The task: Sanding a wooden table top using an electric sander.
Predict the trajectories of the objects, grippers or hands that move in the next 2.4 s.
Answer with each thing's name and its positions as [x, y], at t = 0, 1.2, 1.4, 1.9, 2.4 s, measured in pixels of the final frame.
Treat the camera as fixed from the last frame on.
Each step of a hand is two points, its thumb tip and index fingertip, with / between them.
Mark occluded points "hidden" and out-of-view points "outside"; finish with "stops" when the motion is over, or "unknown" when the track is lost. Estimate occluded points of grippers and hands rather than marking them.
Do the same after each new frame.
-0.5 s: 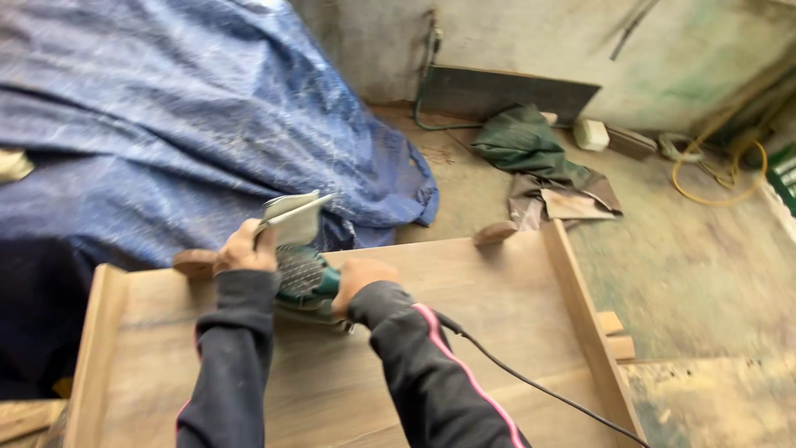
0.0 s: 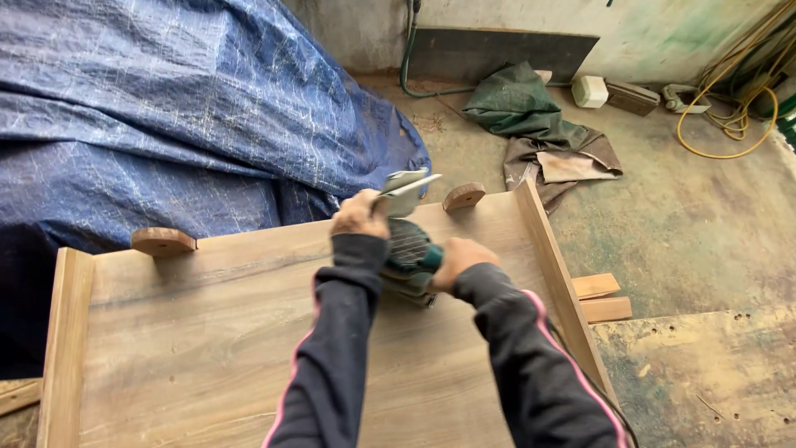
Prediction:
green electric sander: [407, 253] [413, 312] [409, 336] [536, 384] [542, 281]
folded sandpaper with a white stick: [403, 193] [415, 249] [410, 273] [554, 321] [571, 217]
left hand: [385, 197]/[379, 202] [393, 255]/[390, 254] [388, 280]/[385, 280] [530, 327]/[528, 321] [548, 221]/[544, 217]
right hand: [431, 287]/[441, 269] [432, 349]/[445, 328] [430, 372]/[440, 347] [535, 423]/[549, 405] [539, 314]/[552, 313]

